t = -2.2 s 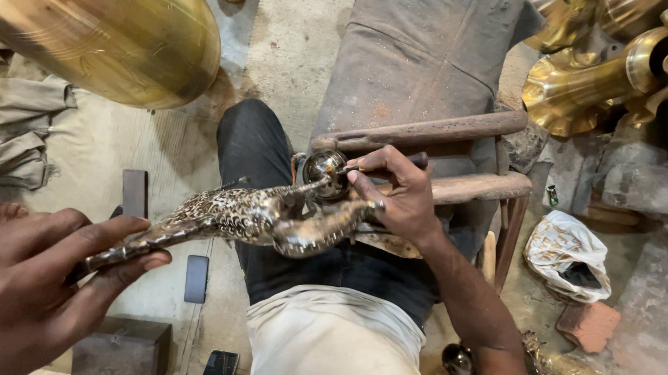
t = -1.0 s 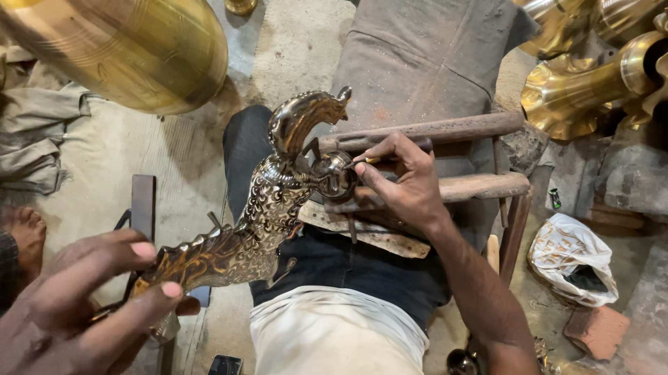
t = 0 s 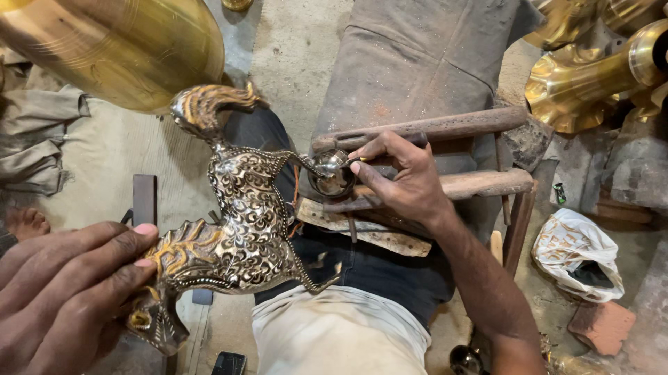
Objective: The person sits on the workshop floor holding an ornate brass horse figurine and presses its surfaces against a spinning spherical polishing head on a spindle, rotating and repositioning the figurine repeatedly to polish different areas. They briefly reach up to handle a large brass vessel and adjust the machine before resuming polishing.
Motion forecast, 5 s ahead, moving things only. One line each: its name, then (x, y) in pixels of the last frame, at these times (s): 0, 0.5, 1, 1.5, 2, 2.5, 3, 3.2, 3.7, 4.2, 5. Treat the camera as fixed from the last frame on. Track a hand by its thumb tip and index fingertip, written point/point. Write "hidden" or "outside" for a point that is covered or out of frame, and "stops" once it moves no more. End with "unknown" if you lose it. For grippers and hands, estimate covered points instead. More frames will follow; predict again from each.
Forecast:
ornate brass horse figurine on a ball: (250, 221) (244, 212) (235, 206) (226, 199) (223, 195) (219, 193) (216, 193) (214, 195) (216, 191) stops
dark-handled engraving tool: (386, 149) (389, 160) (390, 163) (388, 170) (385, 181) (383, 190) (378, 200) (387, 184) (396, 161) (395, 167) (388, 158)
left hand: (151, 273)/(140, 254) (136, 286)/(127, 247) (144, 266)/(111, 239) (146, 248)/(103, 238) (139, 216)/(87, 146) (124, 204)/(103, 153) (122, 203)/(100, 159) (125, 217)/(105, 172) (167, 213)/(155, 177) (167, 210)/(160, 198) (167, 213)/(158, 203)
right hand: (353, 169)/(360, 161) (358, 172)/(366, 165) (358, 177)/(365, 168) (355, 181)/(363, 173) (354, 182)/(363, 178) (349, 187)/(360, 185) (346, 194)/(356, 193) (360, 181)/(371, 175) (370, 162)/(382, 155) (368, 171)/(380, 163) (357, 164)/(368, 160)

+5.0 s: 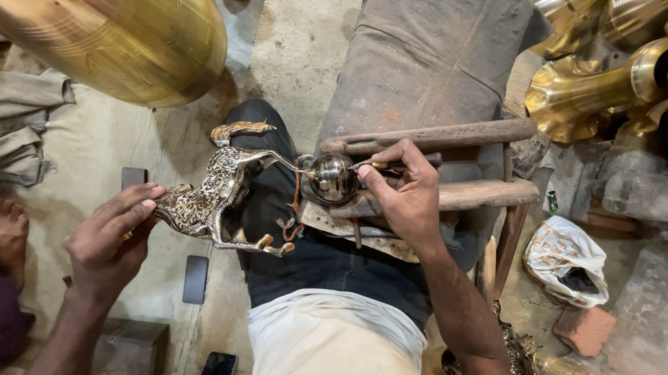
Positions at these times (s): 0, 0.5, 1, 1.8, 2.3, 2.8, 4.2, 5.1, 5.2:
ornate brass horse figurine on a ball: (217, 190) (216, 189) (204, 184) (214, 187) (217, 199) (215, 200) (219, 202) (207, 204) (210, 204)
dark-handled engraving tool: (395, 162) (396, 173) stops
left hand: (160, 211)/(152, 201) (154, 214)/(144, 195) (149, 203)/(130, 172) (161, 189)/(142, 143) (169, 190)/(166, 170) (185, 244)/(163, 181) (158, 218)/(175, 181) (169, 231)/(154, 219) (174, 228)/(167, 215)
right hand: (363, 168)/(373, 164) (366, 178)/(377, 174) (366, 180)/(376, 177) (368, 185)/(377, 181) (367, 188)/(375, 182) (369, 188)/(380, 182) (361, 186)/(370, 181) (369, 184)/(379, 183) (369, 184)/(379, 183)

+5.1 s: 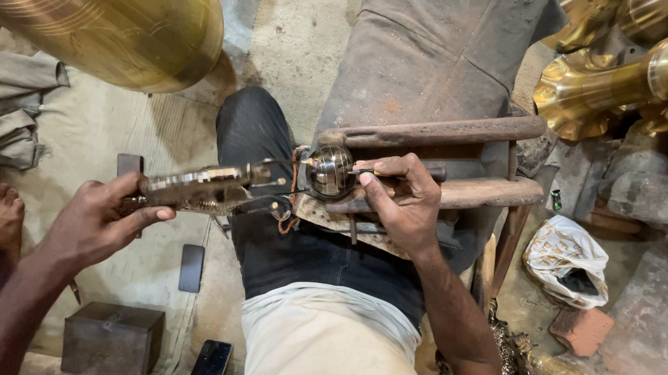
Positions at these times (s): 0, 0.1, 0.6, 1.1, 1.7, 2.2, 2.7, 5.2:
ornate brass horse figurine on a ball: (204, 193) (206, 193) (214, 189) (214, 190) (215, 194) (223, 192) outside (330, 32)
dark-handled engraving tool: (395, 173) (394, 173) (395, 174) (395, 176) (399, 176) (427, 202) (468, 174) hidden
two-pronged wooden work rest: (453, 162) (453, 162) (453, 162) (453, 162) (453, 162) (444, 159) (458, 130) (464, 125)
large brass vase: (122, 39) (122, 39) (122, 39) (122, 39) (122, 39) (122, 39) (122, 39) outside
left hand: (164, 219)/(149, 206) (169, 217)/(162, 203) (170, 197)/(159, 194) (171, 189)/(166, 197) (166, 225)/(166, 218) (169, 241)/(160, 219) outside outside
right hand: (367, 178)/(378, 177) (367, 178)/(377, 177) (366, 179)/(377, 176) (367, 182)/(376, 177) (367, 189)/(384, 171) (419, 215)/(408, 196) (458, 183)/(442, 152) unknown

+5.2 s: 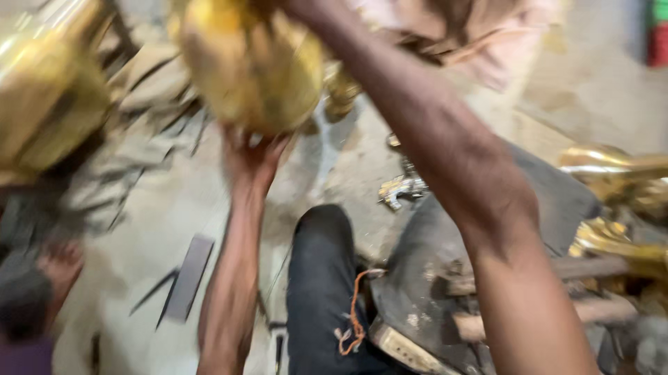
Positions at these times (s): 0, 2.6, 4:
two-pronged wooden work rest: (543, 292) (543, 292) (564, 303)
large brass vase: (250, 57) (658, 123) (658, 123)
left hand: (198, 72)/(254, 72) outside/(372, 358) (472, 290)/(506, 279)

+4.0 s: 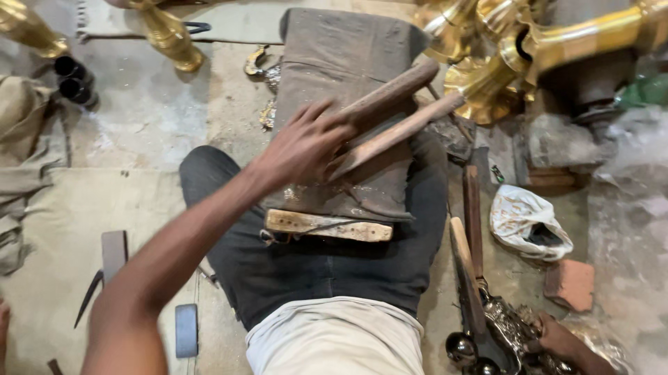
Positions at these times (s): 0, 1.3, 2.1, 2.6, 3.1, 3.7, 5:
ornate brass horse figurine on a ball: (514, 331) (352, 115) (259, 190) (239, 179) (220, 183) (221, 186) (202, 201)
dark-handled engraving tool: hidden hidden hidden (392, 152) (382, 166) (355, 143) (332, 148)
two-pronged wooden work rest: (391, 115) (313, 145) (313, 145) (371, 122) (364, 137) stops
left hand: (342, 154)/(360, 128) (247, 202)/(241, 156) (213, 192)/(230, 169) (187, 192)/(222, 163) (163, 190)/(204, 163) (171, 192)/(203, 177) (156, 217)/(178, 192)
right hand: (495, 335)/(519, 302) (324, 94)/(357, 43) (235, 188)/(212, 168) (374, 162)/(372, 127) (363, 182)/(361, 162) (336, 150)/(344, 143) (306, 156)/(312, 151)

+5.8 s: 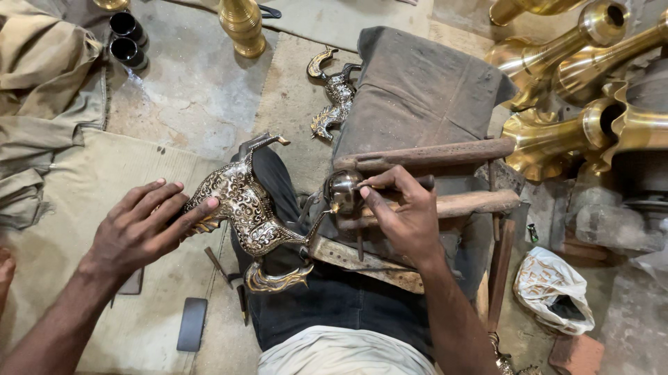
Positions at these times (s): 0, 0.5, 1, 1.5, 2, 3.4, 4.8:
ornate brass horse figurine on a ball: (244, 208) (245, 209) (246, 212) (245, 215) (244, 213) (238, 216) (230, 215)
dark-handled engraving tool: (396, 184) (395, 190) (395, 191) (395, 195) (394, 201) (395, 188) (392, 186)
left hand: (192, 223)/(217, 198) (176, 229)/(216, 196) (189, 236)/(222, 195) (208, 242)/(226, 202) (207, 236)/(215, 223) (161, 263)/(207, 224) (178, 244)/(208, 206)
right hand: (364, 190)/(368, 184) (364, 194)/(369, 188) (364, 197)/(367, 191) (363, 200)/(366, 193) (363, 203)/(368, 198) (368, 194)/(376, 188) (361, 194)/(366, 188)

